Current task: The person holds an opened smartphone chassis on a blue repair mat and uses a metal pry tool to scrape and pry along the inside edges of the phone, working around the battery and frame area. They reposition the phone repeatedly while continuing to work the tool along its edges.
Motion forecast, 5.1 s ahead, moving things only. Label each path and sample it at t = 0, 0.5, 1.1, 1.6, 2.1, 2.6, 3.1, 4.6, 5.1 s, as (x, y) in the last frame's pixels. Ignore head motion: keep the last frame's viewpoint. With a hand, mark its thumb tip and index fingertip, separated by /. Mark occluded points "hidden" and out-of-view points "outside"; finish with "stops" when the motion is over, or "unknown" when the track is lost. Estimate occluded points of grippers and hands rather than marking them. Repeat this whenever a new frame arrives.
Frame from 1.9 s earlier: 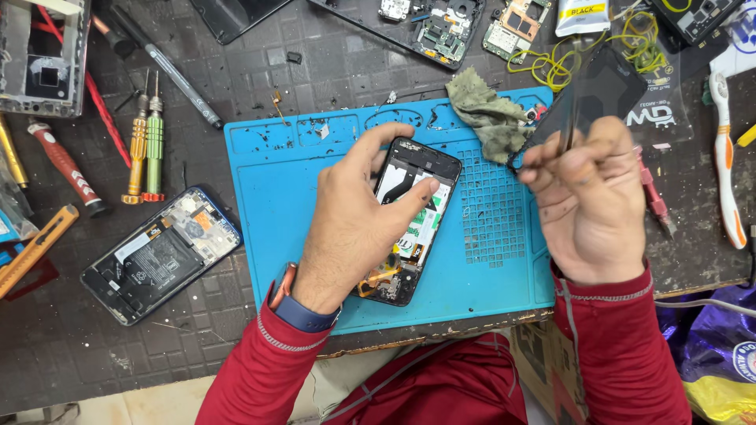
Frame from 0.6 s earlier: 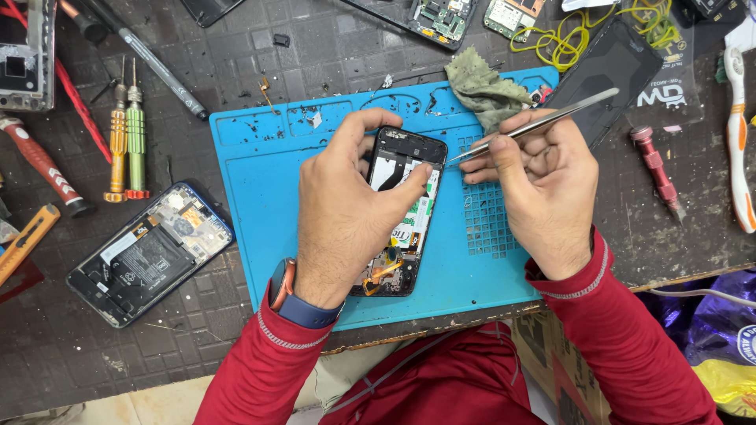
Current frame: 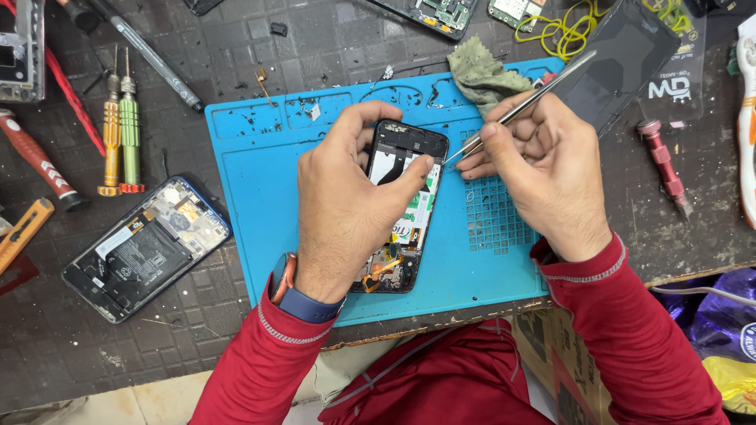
opened black smartphone with white and green battery: (398, 208) (417, 223) (425, 232) (436, 233) (426, 230) (429, 230) (446, 230) (444, 218) (449, 215)
metal tweezers used as a pry tool: (520, 107) (537, 136) (552, 135) (568, 147) (545, 141) (484, 182) (492, 190) (488, 187) (502, 177)
left hand: (427, 161)/(397, 116) (447, 176)/(419, 133) (451, 181)/(423, 139) (465, 193)/(438, 151) (452, 183)/(422, 141) (451, 172)/(413, 142) (458, 164)/(418, 137) (463, 160)/(423, 134) (466, 157)/(425, 130)
right hand: (489, 128)/(494, 117) (506, 148)/(509, 137) (514, 151)/(519, 142) (534, 154)/(537, 149) (506, 155)/(509, 148) (493, 193)/(488, 173) (484, 192)/(487, 174) (493, 193)/(489, 167) (488, 182)/(496, 165)

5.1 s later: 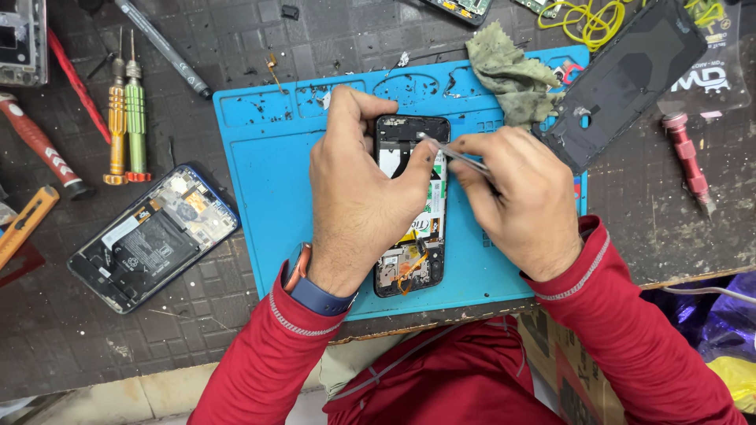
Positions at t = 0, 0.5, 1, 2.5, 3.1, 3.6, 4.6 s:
opened black smartphone with white and green battery: (411, 204) (411, 208) (406, 199) (430, 197) (429, 186) (436, 170) (412, 187)
metal tweezers used as a pry tool: (469, 163) (445, 172) (462, 163) (508, 139) (476, 146) (491, 127) (459, 157)
left hand: (428, 142)/(384, 113) (430, 145)/(386, 114) (424, 131)/(378, 104) (450, 121)/(398, 87) (451, 106)/(399, 70) (443, 106)/(390, 76) (431, 114)/(378, 82)
right hand: (456, 168)/(461, 150) (460, 178)/(454, 162) (458, 166)/(456, 142) (493, 146)/(502, 126) (495, 151)/(487, 126) (480, 147)/(484, 121) (477, 163)/(462, 135)

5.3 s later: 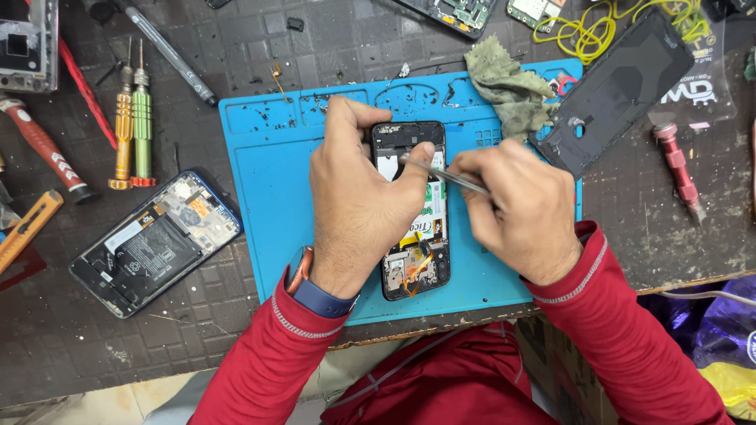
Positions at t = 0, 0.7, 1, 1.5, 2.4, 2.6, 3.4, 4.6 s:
opened black smartphone with white and green battery: (412, 209) (414, 211) (414, 210) (413, 211) (411, 208) (410, 208) (409, 209) (395, 210)
metal tweezers used as a pry tool: (458, 179) (459, 170) (453, 182) (453, 183) (455, 172) (450, 181) (465, 169) (440, 186)
right hand: (477, 183)/(464, 165) (470, 178)/(462, 162) (477, 189)/(459, 168) (475, 189)/(456, 168) (470, 180)/(461, 160) (473, 185)/(453, 165) (472, 174)/(466, 157) (457, 195)/(444, 174)

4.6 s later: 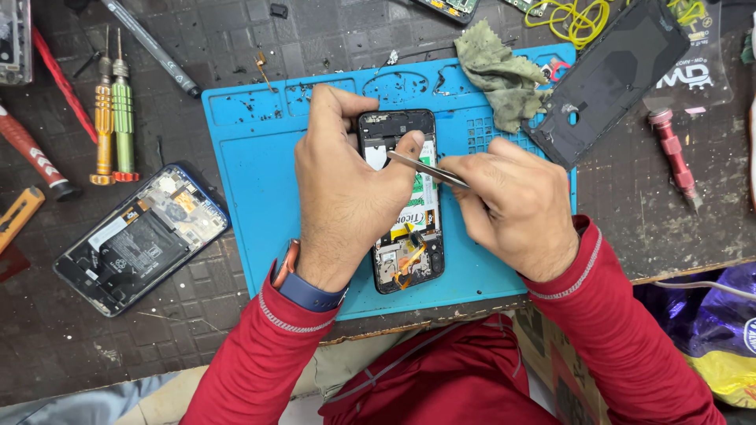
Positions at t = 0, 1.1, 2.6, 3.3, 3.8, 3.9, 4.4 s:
opened black smartphone with white and green battery: (402, 201) (399, 176) (388, 174) (394, 179) (391, 177) (391, 179) (386, 182)
metal tweezers used as a pry tool: (444, 176) (442, 155) (499, 99) (517, 103) (502, 96) (500, 94) (464, 92)
left hand: (426, 134)/(375, 108) (411, 115)/(364, 91) (395, 110)/(344, 90) (401, 115)/(352, 96) (397, 114)/(349, 94) stops
right hand: (462, 184)/(448, 164) (453, 163)/(444, 151) (481, 130)/(482, 123) (473, 132)/(479, 121) (460, 125)/(464, 117) (456, 124)/(459, 118) (439, 134)/(446, 136)

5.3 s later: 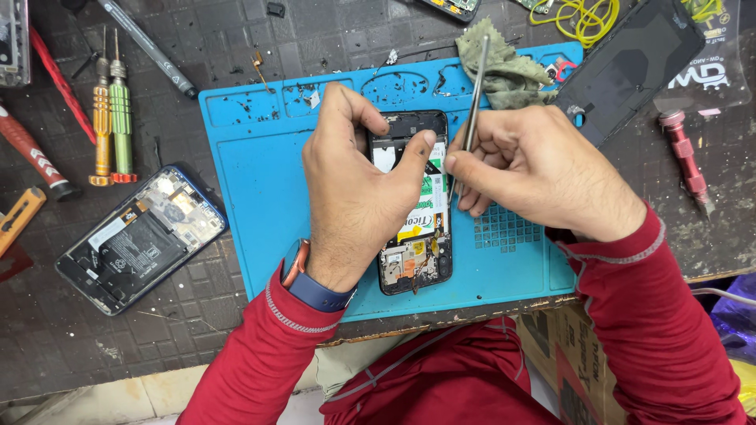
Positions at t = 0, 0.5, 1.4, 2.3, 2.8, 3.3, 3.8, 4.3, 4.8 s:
opened black smartphone with white and green battery: (411, 202) (407, 196) (406, 189) (405, 190) (411, 202) (420, 216) (414, 210) (387, 201) (362, 185)
metal tweezers used as a pry tool: (471, 118) (482, 121) (541, 92) (536, 98) (512, 107) (506, 107) (515, 103) (594, 72) (565, 88)
left hand: (426, 130)/(369, 124) (426, 137)/(361, 128) (424, 129)/(356, 123) (418, 129)/(353, 126) (410, 159)/(365, 100) (421, 195)/(400, 129) (421, 193)/(396, 112) (364, 197)/(356, 74) (325, 188)/(326, 57)
right hand: (450, 162)/(453, 170) (460, 151)/(454, 168) (489, 146)/(502, 113) (473, 181)/(512, 144) (446, 192)/(501, 164) (447, 205)/(489, 170) (467, 183)/(497, 164) (560, 139)/(558, 127) (537, 142)/(534, 153)

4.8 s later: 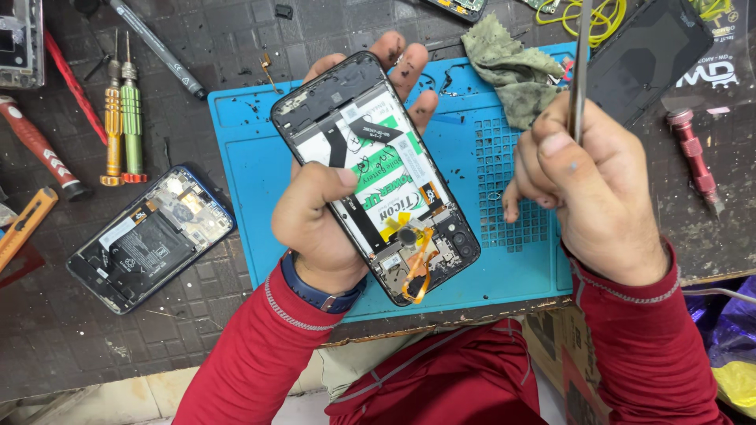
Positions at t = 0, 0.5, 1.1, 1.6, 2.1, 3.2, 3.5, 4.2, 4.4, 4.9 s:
opened black smartphone with white and green battery: (377, 178) (384, 181) (407, 204) (421, 212) (431, 218) (436, 224) (430, 217) (414, 190) stops
metal tweezers used as a pry tool: (580, 83) (524, 123) (586, 87) (642, 60) (656, 122) (618, 112) (625, 102) (631, 92) (582, 127) (536, 153)
left hand: (341, 181)/(343, 53) (289, 116)/(361, 84) (320, 112)/(393, 101) (349, 116)/(417, 115) (382, 119)/(436, 117) (392, 129)/(441, 129) (376, 122)/(428, 117) (340, 108)/(390, 98) (348, 107)/(387, 100) (413, 135)/(386, 88)
right hand: (551, 136)/(548, 149) (501, 187)/(522, 185) (577, 131)/(557, 141) (594, 108)/(573, 82) (591, 132)/(592, 97) (551, 118)/(587, 107) (575, 105)/(606, 99) (580, 107)/(595, 93) (524, 152)/(526, 133) (490, 177)/(492, 169)

